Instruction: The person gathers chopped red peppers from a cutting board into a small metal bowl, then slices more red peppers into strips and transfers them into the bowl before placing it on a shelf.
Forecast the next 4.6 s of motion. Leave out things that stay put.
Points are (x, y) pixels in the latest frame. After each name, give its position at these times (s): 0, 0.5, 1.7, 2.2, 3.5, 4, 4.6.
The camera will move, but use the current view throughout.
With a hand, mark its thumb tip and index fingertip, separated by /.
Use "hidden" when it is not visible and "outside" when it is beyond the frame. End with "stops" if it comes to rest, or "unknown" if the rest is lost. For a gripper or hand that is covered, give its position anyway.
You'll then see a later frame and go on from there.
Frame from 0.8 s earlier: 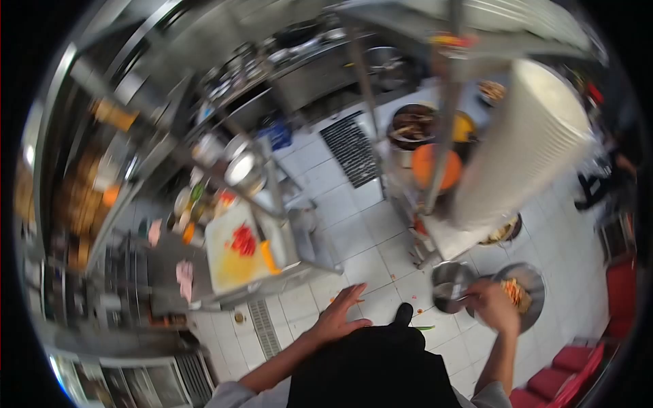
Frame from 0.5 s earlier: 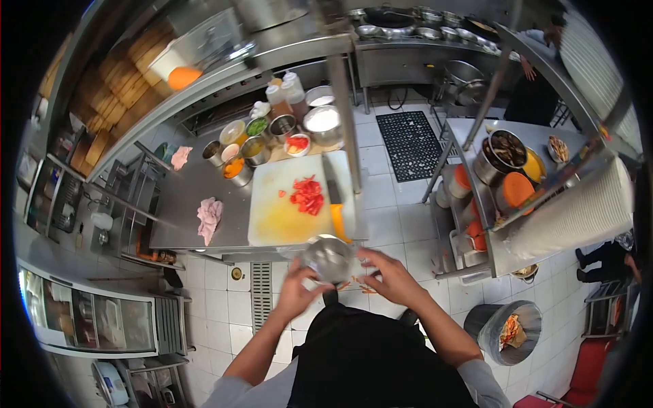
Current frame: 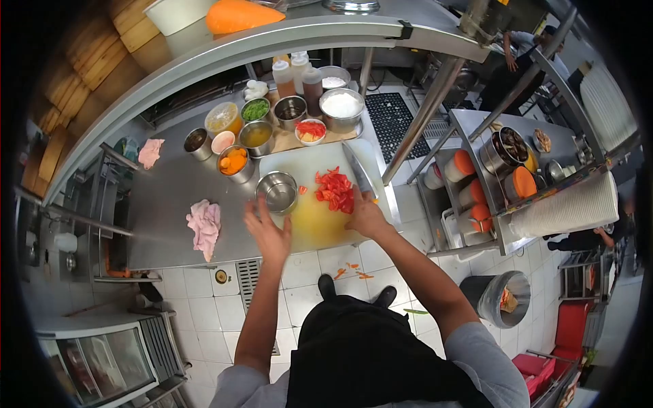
small metal bowl: (276, 192) (276, 192) (268, 198) (329, 286) (441, 287) (548, 253) (562, 215)
chopped red peppers: (335, 190) (335, 189) (271, 197) (329, 285) (441, 285) (549, 251) (563, 214)
left hand: (282, 214)/(262, 196) (328, 200)/(322, 174) (254, 204)/(254, 210) (314, 284)/(308, 288) (409, 268)/(406, 270) (394, 278)/(388, 274) (395, 290)/(388, 289)
right hand: (347, 225)/(357, 183) (340, 216)/(347, 174) (327, 202)/(341, 171) (300, 194)/(314, 167) (437, 306)/(441, 301) (547, 259)/(549, 262) (511, 260)/(516, 260)

